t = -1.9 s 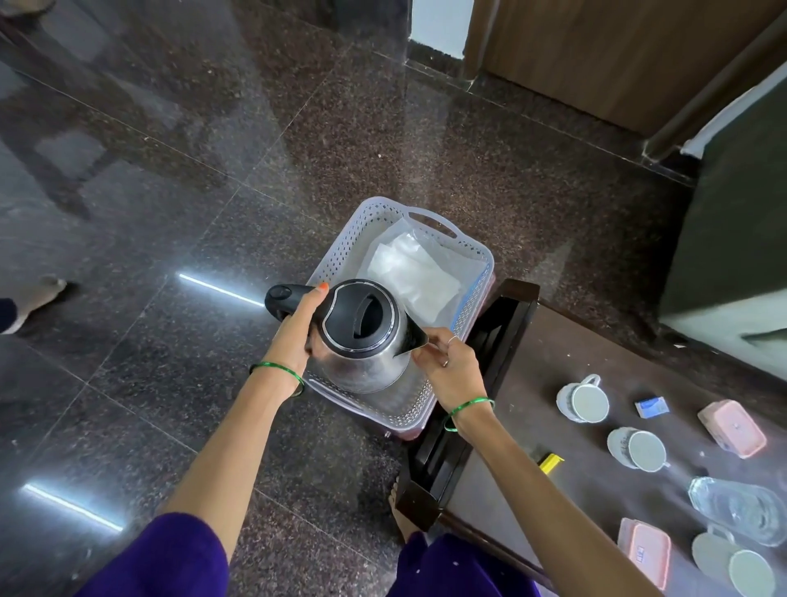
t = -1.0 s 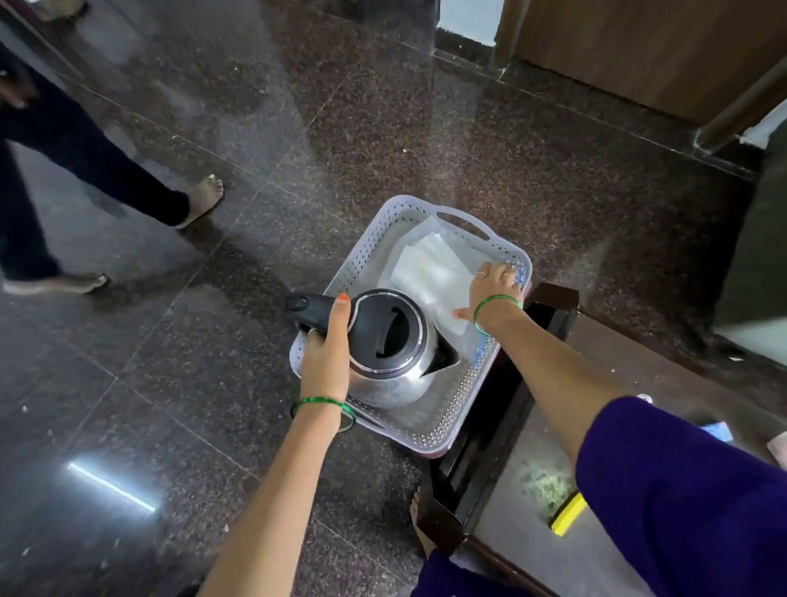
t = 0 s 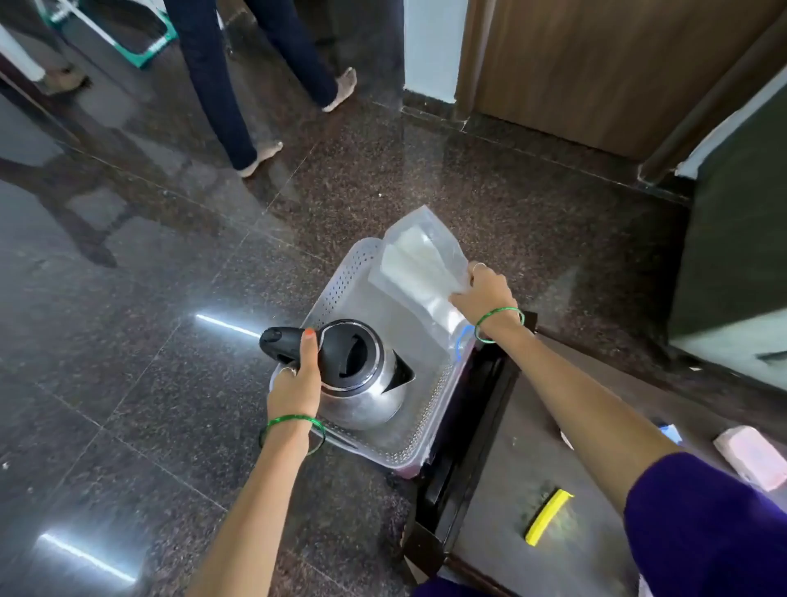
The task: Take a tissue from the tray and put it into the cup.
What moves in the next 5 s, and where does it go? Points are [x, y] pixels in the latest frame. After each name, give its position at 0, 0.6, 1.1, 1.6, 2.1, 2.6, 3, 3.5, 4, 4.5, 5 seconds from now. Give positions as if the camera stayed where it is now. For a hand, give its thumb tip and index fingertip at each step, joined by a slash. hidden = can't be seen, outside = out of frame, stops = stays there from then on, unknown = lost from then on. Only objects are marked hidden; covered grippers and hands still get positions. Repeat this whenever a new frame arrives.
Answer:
clear zip bag with blue seal: [424, 273] outside outside hidden hidden hidden outside outside outside outside [483, 301]
white tissues: [419, 271] outside outside outside hidden outside outside outside outside outside [711, 393]
left hand: [304, 331]/[308, 362] [739, 447]/[665, 413] outside outside outside outside outside outside outside [648, 434]/[588, 364] [458, 301]/[408, 276]
right hand: [459, 297]/[466, 289] [756, 492]/[756, 469] outside outside outside outside outside outside outside outside [677, 425]/[657, 394]

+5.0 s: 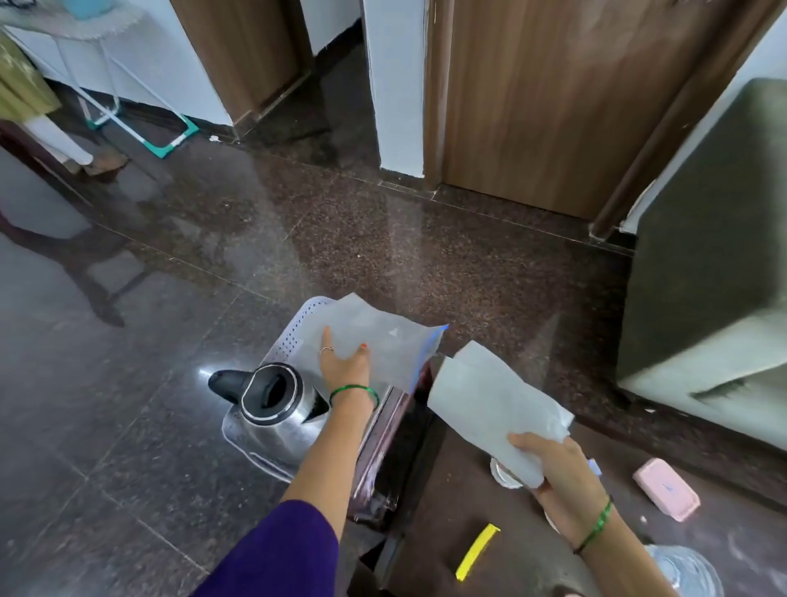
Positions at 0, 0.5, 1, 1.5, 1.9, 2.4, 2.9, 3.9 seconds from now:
clear zip bag with blue seal: [379, 345] [358, 352] [361, 352] [350, 353] [354, 351] [353, 359] stops
white tissues: [498, 406] [496, 404] [494, 391] [505, 404] [499, 397] [613, 445] outside outside
left hand: [364, 345]/[327, 327] [347, 368]/[324, 346] [357, 374]/[338, 348] [375, 361]/[354, 348] [362, 350]/[349, 342] [543, 378]/[547, 391] outside outside
right hand: [506, 438]/[501, 415] [499, 431]/[498, 413] [496, 415]/[498, 391] [507, 430]/[510, 407] [501, 422]/[506, 399] [614, 483]/[620, 453] outside outside

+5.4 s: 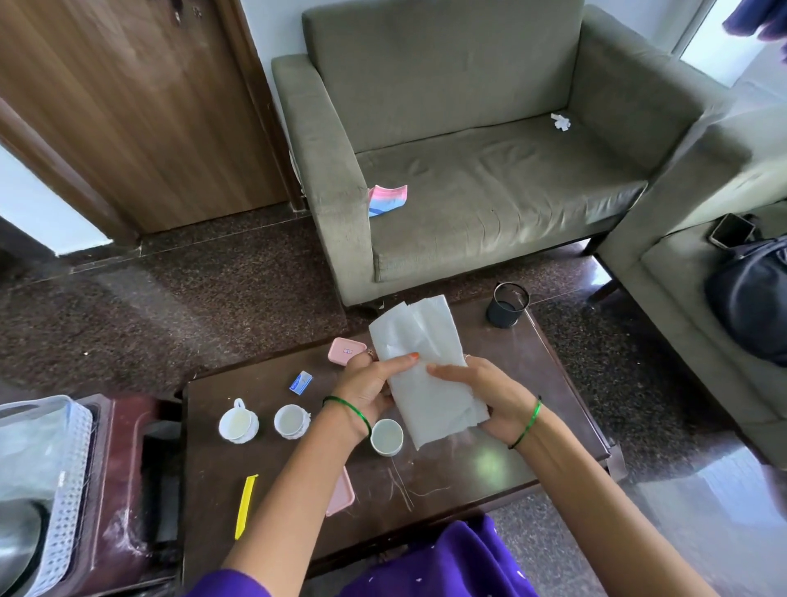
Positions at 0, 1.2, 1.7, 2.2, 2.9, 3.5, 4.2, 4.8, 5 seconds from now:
white tissues: [427, 369] [524, 295] [523, 309] [550, 287] [536, 285] [460, 314] [438, 325] [444, 318] [447, 318]
black mesh cup: [507, 305] [507, 305] [507, 305] [507, 305] [483, 312] [437, 340] stops
left hand: [419, 361]/[413, 349] [496, 305]/[492, 296] [494, 322]/[498, 310] [501, 304]/[491, 285] [494, 327]/[472, 291] [451, 350]/[428, 318] [450, 350]/[429, 318] [452, 347]/[427, 314] [451, 348]/[432, 321]
right hand: [423, 368]/[412, 365] [533, 320]/[522, 307] [537, 322]/[525, 309] [575, 312]/[564, 297] [560, 310]/[550, 292] [492, 329]/[467, 320] [447, 323]/[440, 323] [447, 349]/[453, 325] [451, 341]/[456, 327]

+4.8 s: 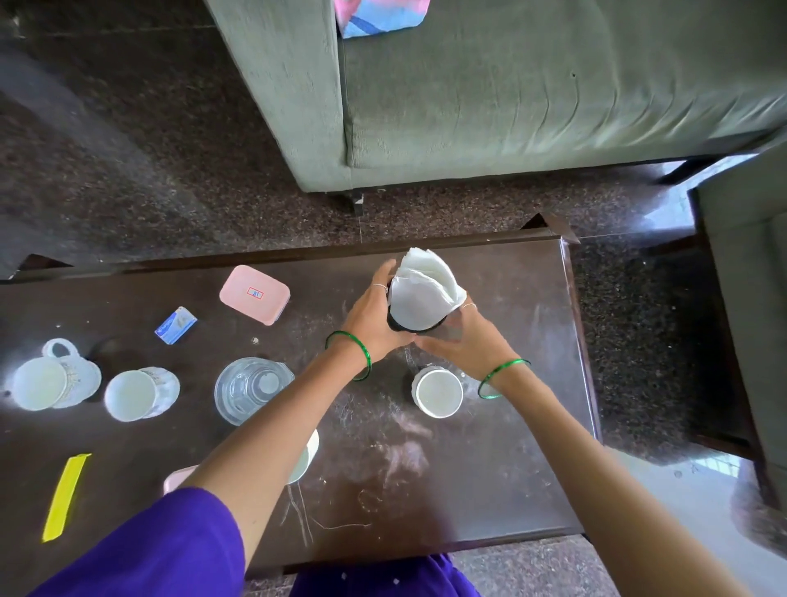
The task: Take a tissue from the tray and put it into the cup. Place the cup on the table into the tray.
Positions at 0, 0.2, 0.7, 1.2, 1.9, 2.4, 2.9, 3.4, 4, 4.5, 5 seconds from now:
white tissues: [424, 289] [428, 289] [546, 259] [571, 261] stops
black mesh cup: [413, 315] [413, 314] [516, 287] [536, 289] [526, 286] stops
white mug: [54, 380] [54, 380] [54, 380] [54, 380] [54, 380] [54, 380] [54, 380] [54, 380] [50, 374] [25, 410] outside
white mug: [140, 394] [140, 394] [140, 394] [140, 394] [140, 394] [140, 394] [140, 394] [140, 394] [130, 398] [121, 421] outside
left hand: [428, 333]/[401, 261] [426, 333]/[406, 274] [532, 308]/[515, 246] [557, 308]/[540, 255] [418, 367]/[388, 298] [135, 479]/[89, 402] outside [2, 468]/outside [34, 433]/[72, 364] outside/[29, 387] outside
right hand: [415, 341]/[441, 291] [428, 324]/[446, 295] [534, 298]/[550, 264] [554, 301]/[566, 273] [504, 372]/[547, 334] [263, 458]/[301, 392] [53, 585]/[93, 498] [104, 449]/[83, 367] [154, 413]/[116, 368] [140, 434]/[116, 389] outside

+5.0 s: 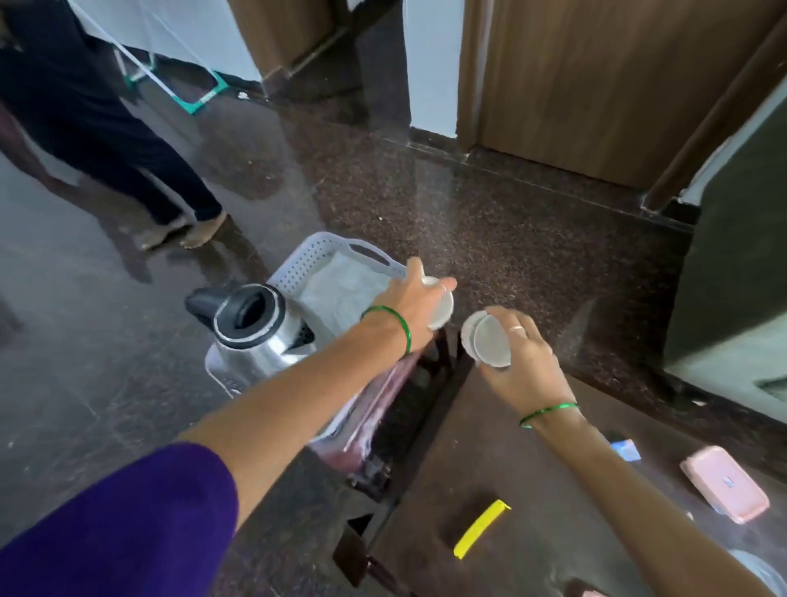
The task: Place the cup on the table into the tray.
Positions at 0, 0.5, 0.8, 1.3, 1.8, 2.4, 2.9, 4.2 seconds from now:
white mug: [434, 304] [306, 254] [314, 270] [324, 269] [321, 267] stops
white mug: [486, 338] [356, 266] [348, 279] [350, 274] stops
left hand: [418, 322]/[445, 281] [296, 272]/[318, 236] [302, 280]/[329, 251] [315, 276]/[336, 251] [308, 277]/[334, 241] [440, 297]/[453, 265] [613, 527]/[655, 479] outside
right hand: [480, 364]/[488, 311] [354, 279]/[351, 235] [344, 290]/[348, 252] [343, 283]/[358, 258] [349, 291]/[360, 255] [512, 356]/[512, 323] [712, 594]/[717, 535] outside

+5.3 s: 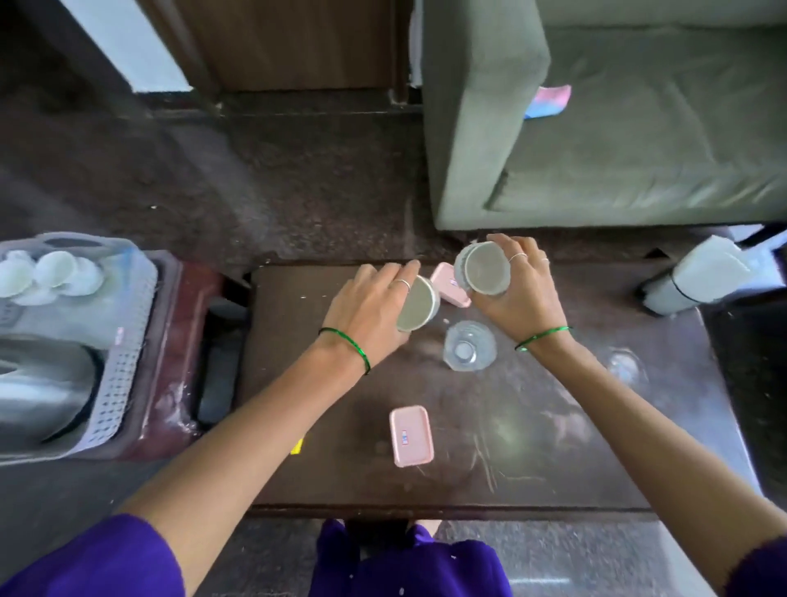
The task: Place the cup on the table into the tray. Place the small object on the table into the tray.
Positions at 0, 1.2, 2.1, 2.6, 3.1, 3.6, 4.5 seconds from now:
white mug: [416, 304] outside outside [8, 321] stops
white mug: [482, 267] [43, 259] [105, 271] stops
yellow sachet: [296, 447] [296, 447] [296, 447] [296, 447] [296, 447] [296, 447] [324, 406]
left hand: [406, 324]/[411, 257] outside outside [12, 335]/outside outside [244, 295]/[239, 263] [324, 418]/[312, 400]
right hand: [469, 290]/[490, 239] [62, 279]/[61, 238] [109, 288]/[112, 246] [118, 289]/[108, 241] [136, 271]/[122, 229] [330, 290]/[329, 251] [403, 326]/[383, 310]

